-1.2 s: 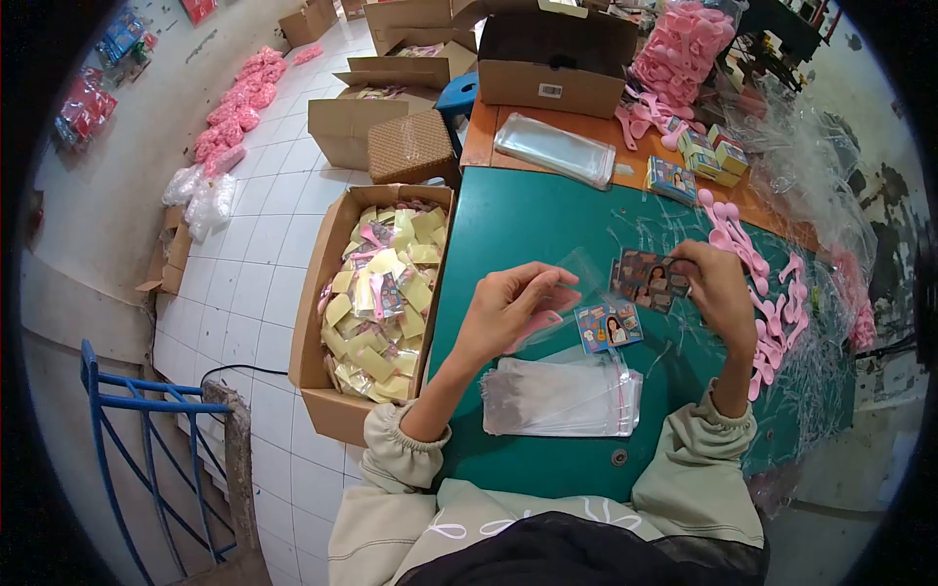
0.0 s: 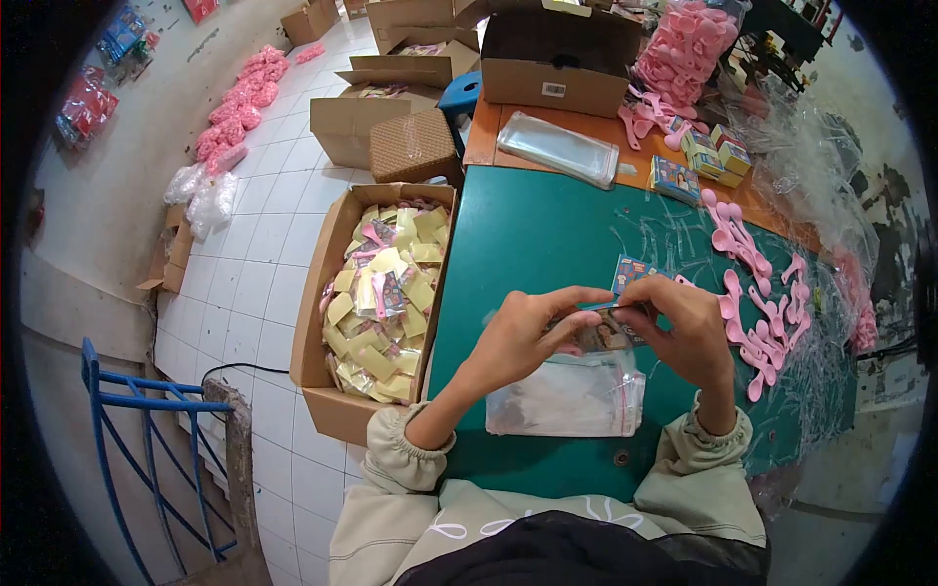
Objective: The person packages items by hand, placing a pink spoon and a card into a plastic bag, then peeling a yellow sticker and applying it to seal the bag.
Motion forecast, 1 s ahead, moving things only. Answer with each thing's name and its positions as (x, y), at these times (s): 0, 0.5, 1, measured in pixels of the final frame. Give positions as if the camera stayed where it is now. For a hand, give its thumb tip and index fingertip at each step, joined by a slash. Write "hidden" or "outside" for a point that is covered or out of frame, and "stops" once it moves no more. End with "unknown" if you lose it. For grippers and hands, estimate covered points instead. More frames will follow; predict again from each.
printed picture card: (601, 306) (585, 341) (588, 315)
clear plastic bag: (589, 328) (583, 352) (603, 324)
pink plastic spoon: hidden (559, 368) (588, 342)
left hand: (597, 315)/(605, 296) (588, 327)/(578, 267) (551, 335)/(555, 280)
right hand: (621, 322)/(624, 303) (599, 351)/(602, 328) (613, 311)/(626, 305)

